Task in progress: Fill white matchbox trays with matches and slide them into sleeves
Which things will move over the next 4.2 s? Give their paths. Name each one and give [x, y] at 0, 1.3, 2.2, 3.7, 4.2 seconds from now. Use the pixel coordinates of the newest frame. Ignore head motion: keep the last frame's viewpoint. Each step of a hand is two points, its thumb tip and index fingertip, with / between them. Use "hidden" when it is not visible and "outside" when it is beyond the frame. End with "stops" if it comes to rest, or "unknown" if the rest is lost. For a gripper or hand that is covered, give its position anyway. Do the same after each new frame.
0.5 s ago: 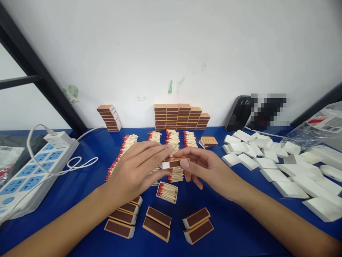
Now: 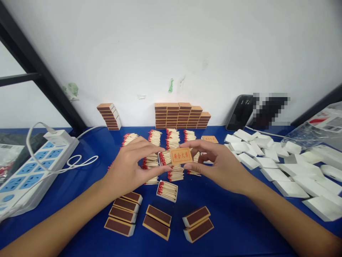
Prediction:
orange matchbox sleeve: [181, 156] [211, 137] [212, 138] [212, 138] hidden
white matchbox tray: [165, 158] [168, 192] [168, 189] stops
orange matchbox sleeve: [197, 216] [197, 216] [187, 183] [181, 159] [203, 141]
white matchbox tray: [185, 222] [185, 222] [178, 185] [169, 162] [174, 156]
left hand: [170, 170]/[166, 153] [163, 207]/[168, 183] [173, 181]/[172, 163] [173, 173]/[170, 155] [170, 166]/[166, 155]
right hand: [183, 165]/[180, 149] [212, 141]/[211, 132] [195, 183]/[193, 180] [183, 168]/[181, 151] [205, 150]/[200, 138]

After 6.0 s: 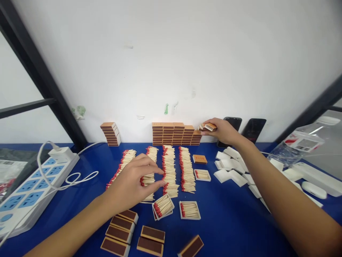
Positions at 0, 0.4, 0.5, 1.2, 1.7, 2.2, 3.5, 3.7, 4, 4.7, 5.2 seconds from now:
orange matchbox sleeve: [207, 128] [194, 136] [176, 153] [153, 162] [157, 163] [157, 164] [159, 163] [158, 162] [161, 164] [158, 160] [159, 159]
orange matchbox sleeve: [210, 126] [197, 132] [179, 148] [163, 159] [171, 143] [197, 124] [189, 125] stops
orange matchbox sleeve: [200, 159] [200, 159] [200, 159] [200, 159] [200, 159] [200, 159] [198, 160] [196, 156] [167, 152] [157, 154] [158, 151]
left hand: [165, 181]/[167, 176] [163, 175]/[160, 153] [163, 175]/[159, 149] [158, 163]/[156, 157] [160, 163]/[153, 157] [159, 163]/[152, 158] [159, 161]/[153, 158] [159, 161]/[152, 158] [161, 165]/[155, 160] [160, 164]/[153, 156] [159, 159]/[154, 153]
right hand: [198, 132]/[203, 129] [187, 145]/[196, 142] [172, 161]/[179, 156] [154, 173]/[164, 170] [166, 148]/[175, 150] [196, 126]/[198, 127] [203, 165]/[198, 155] [199, 162]/[197, 156] [173, 161]/[169, 150] [158, 167]/[156, 151] [161, 165]/[156, 148]

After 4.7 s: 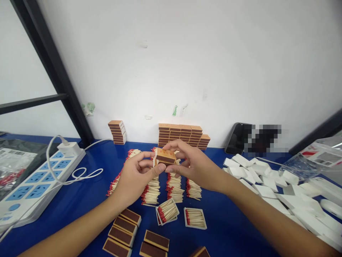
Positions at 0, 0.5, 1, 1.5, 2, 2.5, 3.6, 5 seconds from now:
orange matchbox sleeve: [165, 162] [166, 160] [213, 124] [210, 136] [210, 135] stops
orange matchbox sleeve: [166, 156] [167, 153] [215, 118] [211, 132] stops
left hand: [167, 166]/[160, 157] [167, 162]/[161, 155] [163, 160]/[161, 156] [164, 160]/[163, 159] [158, 147]/[155, 142] [167, 129]/[153, 134] [172, 130]/[157, 133] [159, 136]/[147, 134]
right hand: [166, 169]/[164, 153] [168, 167]/[164, 149] [210, 127]/[211, 117] [210, 138]/[210, 130] [208, 136]/[213, 126] [205, 134]/[213, 127] [204, 134]/[210, 138] [210, 128]/[218, 132]

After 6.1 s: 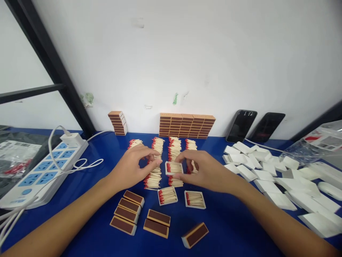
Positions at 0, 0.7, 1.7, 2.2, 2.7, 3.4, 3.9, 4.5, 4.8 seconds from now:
white matchbox tray: [174, 168] [169, 159] [176, 152] [176, 160] [177, 163] [177, 163] [189, 148] [227, 195] [227, 195]
left hand: [161, 161]/[161, 158] [166, 155]/[164, 155] [174, 153]/[174, 153] [174, 162]/[174, 161] [174, 165]/[175, 162] [173, 166]/[173, 162] [173, 155]/[173, 151] [172, 155]/[173, 155] [172, 156]/[173, 156]
right hand: [174, 177]/[176, 167] [168, 166]/[171, 155] [179, 156]/[181, 157] [180, 164]/[183, 166] [182, 165]/[183, 167] [185, 166]/[183, 165] [196, 149]/[197, 150] [219, 178]/[218, 168] [212, 170]/[216, 163]

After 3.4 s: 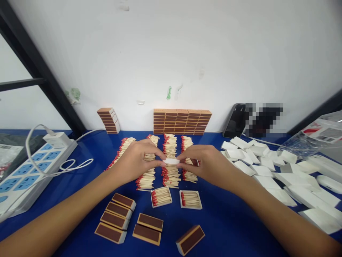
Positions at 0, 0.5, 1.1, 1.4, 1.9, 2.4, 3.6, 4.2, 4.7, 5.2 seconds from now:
white matchbox tray: [171, 161] [183, 146] [224, 193] stops
white matchbox tray: hidden [206, 165] [206, 165] [205, 160] [192, 149] [193, 149] [192, 148] [193, 149] [194, 147] [190, 138]
left hand: [166, 165]/[167, 161] [166, 153]/[166, 148] [164, 154]/[166, 153] [164, 155]/[166, 155] [186, 142]/[170, 152] [189, 146]/[186, 152] [189, 151]/[185, 151] [189, 152]/[186, 148] [190, 150]/[189, 146] [185, 138]/[185, 136]
right hand: [179, 164]/[177, 163] [191, 146]/[192, 147] [215, 176]/[214, 165] [208, 168]/[212, 160] [193, 157]/[198, 148] [195, 157]/[198, 146] [196, 157]/[198, 155] [196, 155]/[199, 151] [199, 152]/[202, 148] [197, 141]/[199, 138]

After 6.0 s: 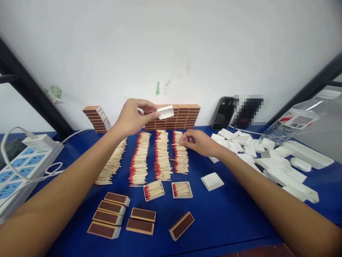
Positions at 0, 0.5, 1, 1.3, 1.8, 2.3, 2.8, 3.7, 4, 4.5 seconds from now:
right hand: [178, 143]/[181, 145] [182, 141]/[185, 143] [181, 145]/[184, 148] [182, 146]/[186, 149] [173, 154]/[174, 157] [181, 159]/[184, 160] [179, 159]/[184, 160] [189, 158]/[197, 160] [186, 189]/[185, 176] [189, 196]/[189, 185]

